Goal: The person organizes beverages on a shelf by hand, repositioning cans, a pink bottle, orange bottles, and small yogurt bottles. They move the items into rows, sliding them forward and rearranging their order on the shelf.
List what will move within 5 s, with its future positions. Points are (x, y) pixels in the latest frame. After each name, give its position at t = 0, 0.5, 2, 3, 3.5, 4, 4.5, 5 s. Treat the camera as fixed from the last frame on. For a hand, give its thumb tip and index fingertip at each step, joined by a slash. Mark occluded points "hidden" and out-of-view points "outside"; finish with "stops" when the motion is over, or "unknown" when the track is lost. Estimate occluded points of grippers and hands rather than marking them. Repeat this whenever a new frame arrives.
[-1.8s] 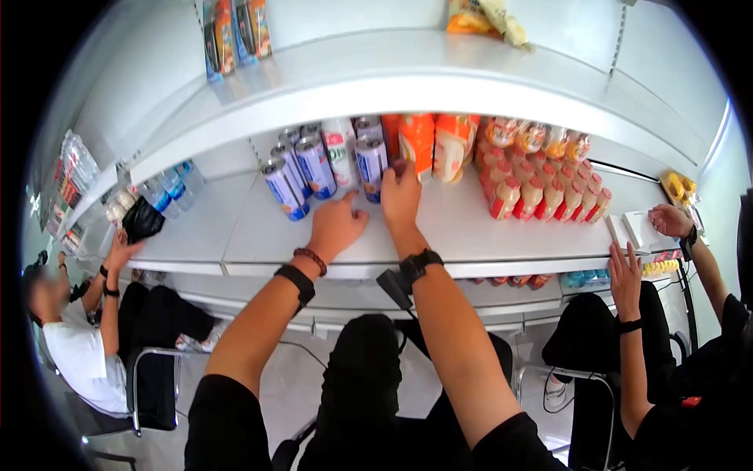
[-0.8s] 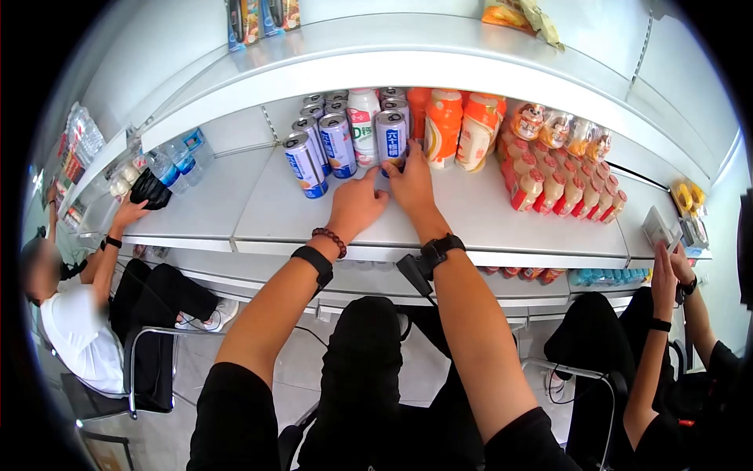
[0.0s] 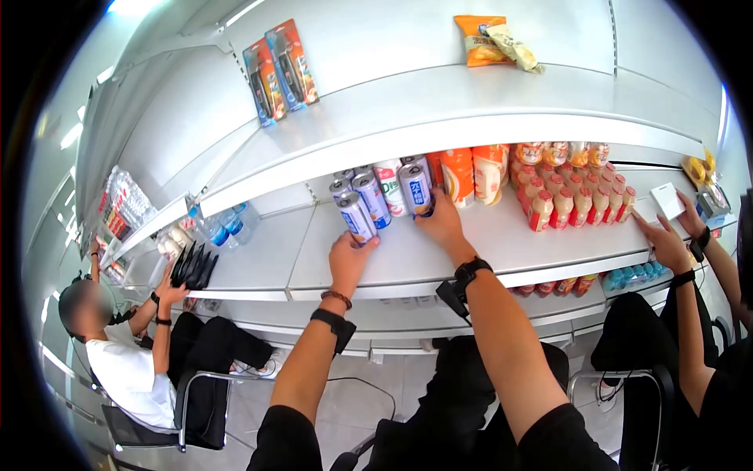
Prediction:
blue and white drink can: (356, 218) (392, 201) stops
left hand: (378, 242)/(362, 244) (410, 226)/(389, 228) (412, 222)/(388, 226) (410, 227)/(388, 226) (545, 360)/(560, 354) (505, 340)/(522, 341) (452, 374)/(471, 377) (425, 375)/(447, 379)
right hand: (417, 218)/(431, 191) (417, 218)/(430, 193) (419, 219)/(432, 201) (505, 232)/(507, 234) (505, 233)/(508, 237) stops

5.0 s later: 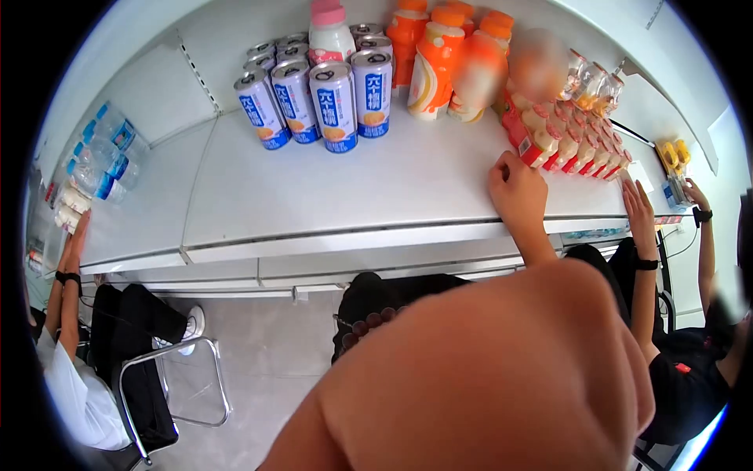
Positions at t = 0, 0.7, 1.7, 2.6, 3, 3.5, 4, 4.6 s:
left hand: outside outside outside (486, 275)/(486, 236) (366, 250)/(360, 209) (355, 249)/(349, 210) (362, 251)/(355, 210) outside

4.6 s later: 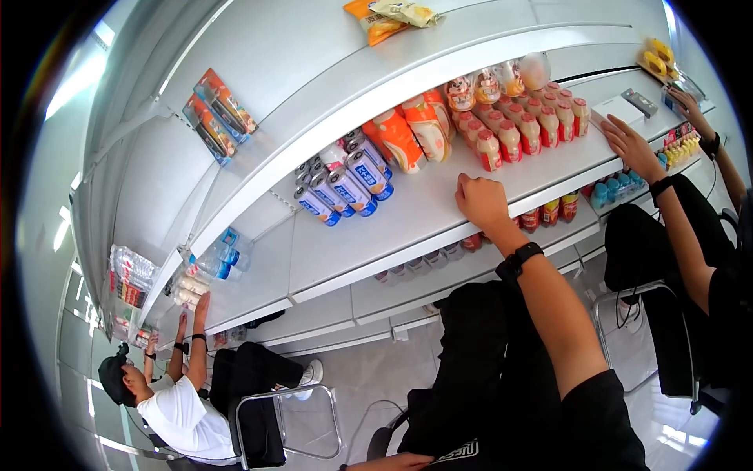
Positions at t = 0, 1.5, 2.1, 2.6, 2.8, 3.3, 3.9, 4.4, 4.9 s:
left hand: (426, 470)/(433, 468) (401, 470)/outside (413, 466)/(427, 470) outside (416, 466)/(427, 468) (392, 457)/(388, 461) (400, 453)/(404, 461) (456, 375)/(454, 377) (463, 367)/(461, 365)

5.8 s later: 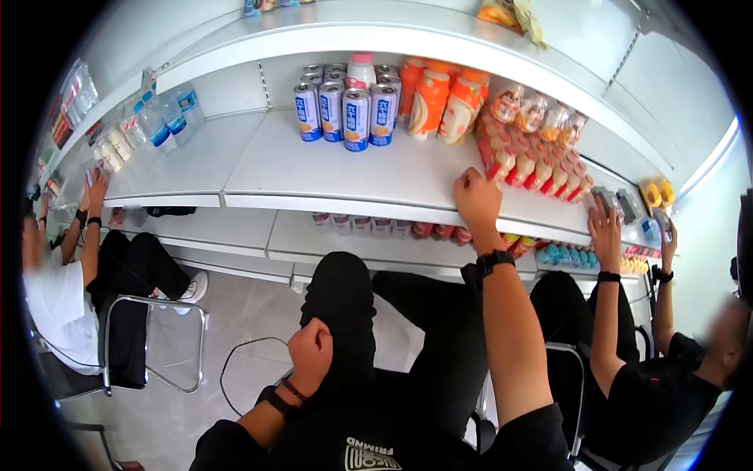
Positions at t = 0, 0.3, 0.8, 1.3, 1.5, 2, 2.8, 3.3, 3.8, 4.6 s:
left hand: (323, 330)/(325, 334) (315, 330)/(317, 334) (356, 330)/(364, 330) (509, 184)/(506, 150) (514, 196)/(502, 156) (517, 201)/(498, 160) (519, 200)/(503, 155) (501, 196)/(492, 163) (410, 114)/(374, 85) (384, 145)/(340, 115)
right hand: (461, 178)/(465, 181) (465, 179)/(465, 182) (467, 179)/(468, 182) (523, 189)/(526, 182) (528, 195)/(530, 184) (517, 197)/(531, 163) (520, 196)/(538, 170) (521, 196)/(531, 173) (527, 199)/(524, 195) (530, 200)/(526, 199)

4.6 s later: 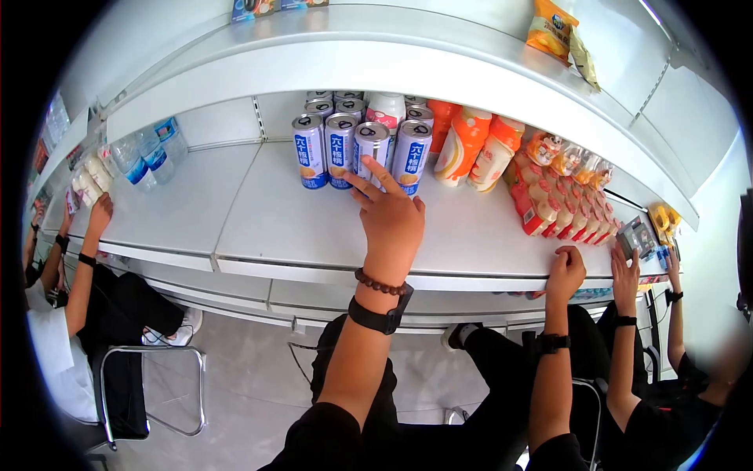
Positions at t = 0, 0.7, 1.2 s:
left hand: (414, 198)/(361, 160) (339, 157)/(294, 161) (360, 197)/(307, 163)

